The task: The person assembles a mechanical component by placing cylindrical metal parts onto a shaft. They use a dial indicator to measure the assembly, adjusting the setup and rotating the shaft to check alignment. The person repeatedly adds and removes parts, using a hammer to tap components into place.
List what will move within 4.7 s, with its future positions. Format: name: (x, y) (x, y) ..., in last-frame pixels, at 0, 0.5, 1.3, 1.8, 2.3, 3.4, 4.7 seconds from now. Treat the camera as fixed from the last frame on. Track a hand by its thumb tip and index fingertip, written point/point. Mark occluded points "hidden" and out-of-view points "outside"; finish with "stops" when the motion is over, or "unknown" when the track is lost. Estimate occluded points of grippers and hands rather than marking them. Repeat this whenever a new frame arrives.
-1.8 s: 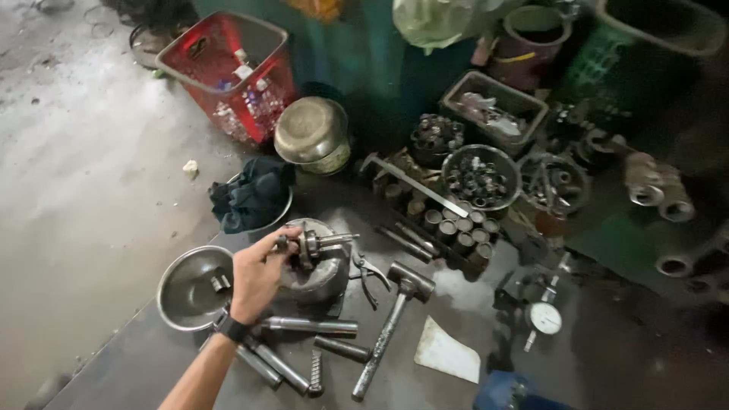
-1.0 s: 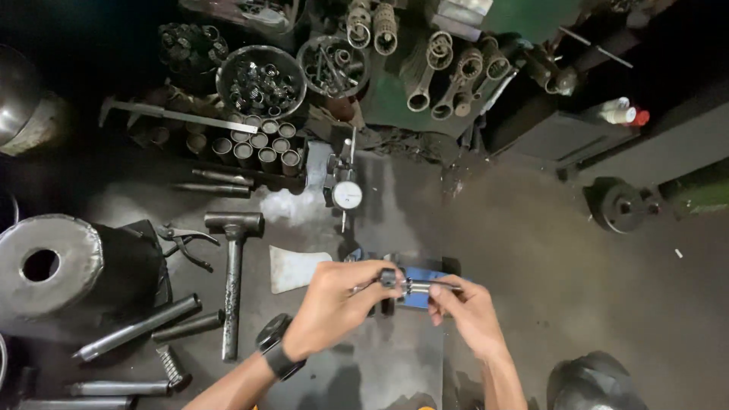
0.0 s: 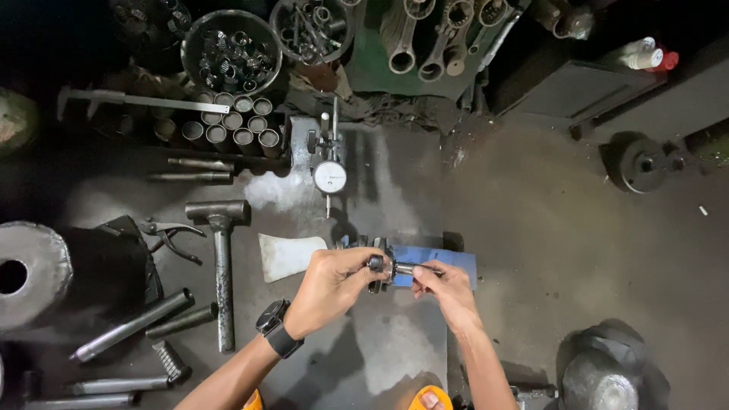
left hand: (379, 270)/(383, 263) (378, 273)/(384, 262) (375, 271)/(381, 260) (382, 275)/(388, 261) (346, 345)/(371, 328) (333, 266)/(343, 259) (331, 274)/(338, 260)
right hand: (417, 270)/(413, 274) (416, 269)/(413, 271) (375, 277)/(378, 252) (374, 280)/(374, 248) (378, 275)/(377, 247) (375, 280)/(371, 251) (367, 285)/(369, 253)

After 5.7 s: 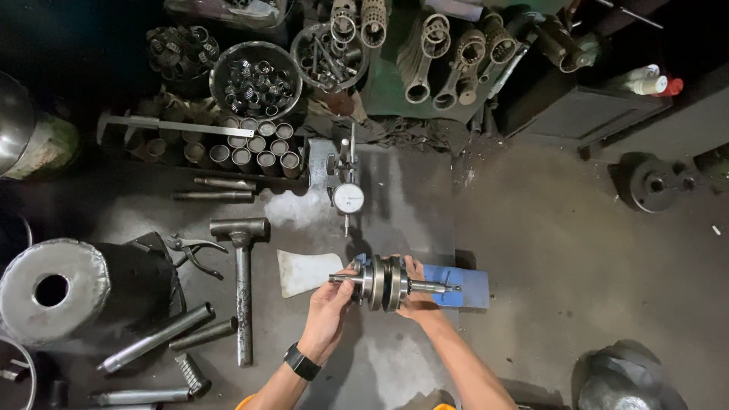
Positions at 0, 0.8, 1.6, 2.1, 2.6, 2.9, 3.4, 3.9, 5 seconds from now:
left hand: (348, 282)/(357, 274) (365, 296)/(351, 264) stops
right hand: (387, 296)/(383, 264) (450, 267)/(435, 290) (428, 295)/(427, 278) (427, 299)/(425, 280) (433, 295)/(430, 291) (438, 284)/(430, 292) (433, 298)/(432, 289) (434, 288)/(428, 293) (414, 289)/(423, 279)

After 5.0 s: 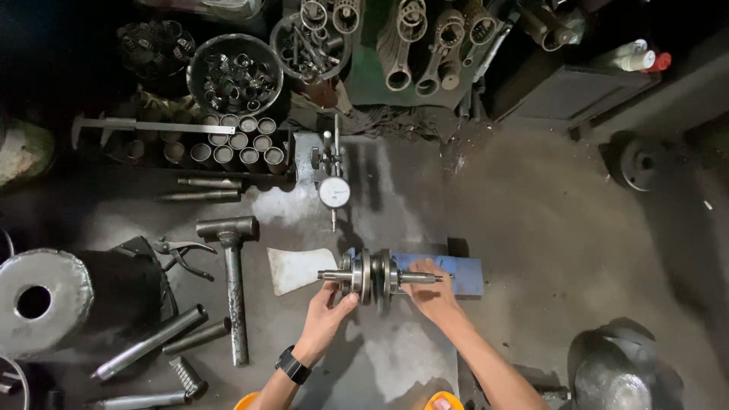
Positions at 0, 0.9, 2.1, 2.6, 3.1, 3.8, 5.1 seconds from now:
steel crankshaft with connecting rod: (375, 277) (375, 279) (396, 314) (394, 309) (382, 281) (381, 282) (375, 274)
dial indicator on magnetic base: (334, 190) (334, 190) (341, 199) (339, 181) (343, 208) (346, 219) (339, 219)
left hand: (355, 297)/(351, 275) (350, 298)/(345, 278) (320, 190)/(334, 191) (324, 184)/(319, 146) (331, 199)/(338, 172) (332, 218)/(325, 198) (344, 198)/(350, 211)
right hand: (406, 282)/(414, 271) (429, 300)/(437, 294) (475, 302)/(474, 294) (485, 303)/(474, 295) (470, 278)/(457, 273) (470, 278)/(464, 273) (465, 276)/(459, 268)

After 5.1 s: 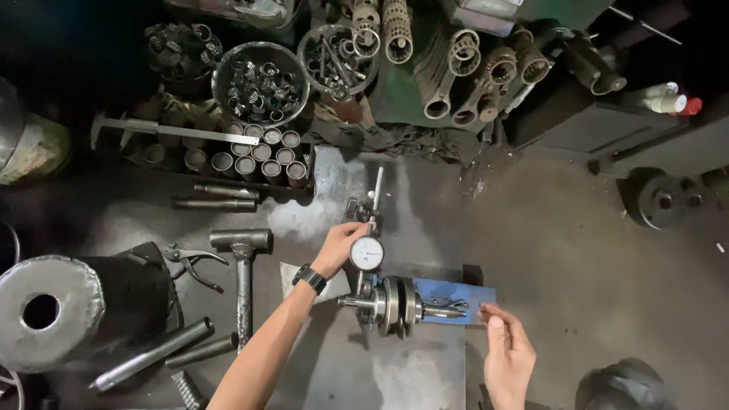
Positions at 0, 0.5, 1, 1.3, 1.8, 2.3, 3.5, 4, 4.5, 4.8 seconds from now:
left hand: (369, 224)/(373, 237) (378, 220)/(377, 238) (379, 218)/(377, 234) (379, 219)/(388, 229) (377, 219)/(385, 230) (341, 233)/(359, 235) (355, 233)/(347, 196) (354, 239)/(347, 198) (331, 265)/(310, 234) (295, 302)/(274, 295)
right hand: (496, 319)/(488, 309) (482, 304)/(474, 296) (481, 301)/(472, 295) (479, 299)/(469, 295) (483, 296)/(464, 296) (485, 302)/(468, 304) (485, 297)/(466, 300) (476, 299)/(460, 309) (466, 303)/(458, 327) (461, 302)/(452, 323)

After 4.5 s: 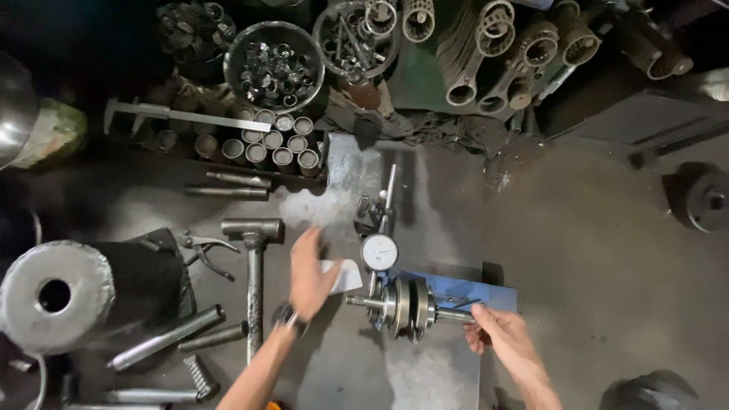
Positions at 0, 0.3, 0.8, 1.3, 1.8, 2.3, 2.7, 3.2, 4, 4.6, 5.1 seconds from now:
white plastic sheet: (336, 277) (322, 288) (338, 271) (331, 270) stops
left hand: (337, 262)/(317, 229) (301, 297)/(281, 288) (323, 277)/(323, 263) (378, 336)/(372, 300) (377, 333)/(372, 301) stops
right hand: (478, 307)/(468, 330) (472, 306)/(462, 326) (466, 307)/(459, 329) (457, 327)/(455, 317) (462, 316)/(451, 308) (460, 316)/(452, 314) (466, 309)/(454, 328) (456, 321)/(452, 322) (461, 313)/(452, 323) (461, 314)/(451, 311) (457, 319)/(450, 321)

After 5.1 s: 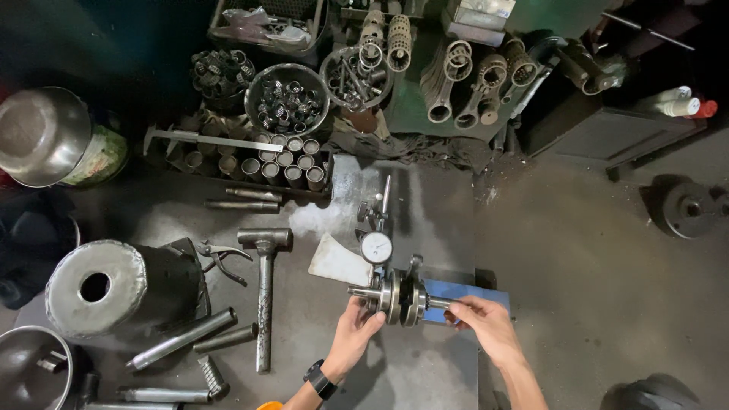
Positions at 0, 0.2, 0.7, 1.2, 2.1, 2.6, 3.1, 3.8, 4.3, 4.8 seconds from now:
steel crankshaft with connecting rod: (402, 297) (402, 298) (402, 297) (401, 297) (425, 320) (474, 388) (347, 368) (169, 394) (106, 380) (101, 372)
left hand: (381, 315)/(376, 292) (381, 314)/(376, 294) (381, 314)/(377, 293) (381, 313)/(376, 294) (386, 317)/(378, 315) (445, 406)/(467, 346) (308, 369)/(326, 367) outside (68, 407)/(91, 396) (63, 399)/(92, 391)
right hand: (454, 305)/(448, 309) (452, 310)/(449, 305) (461, 296)/(450, 308) (453, 310)/(451, 301) (446, 326)/(453, 297) unknown

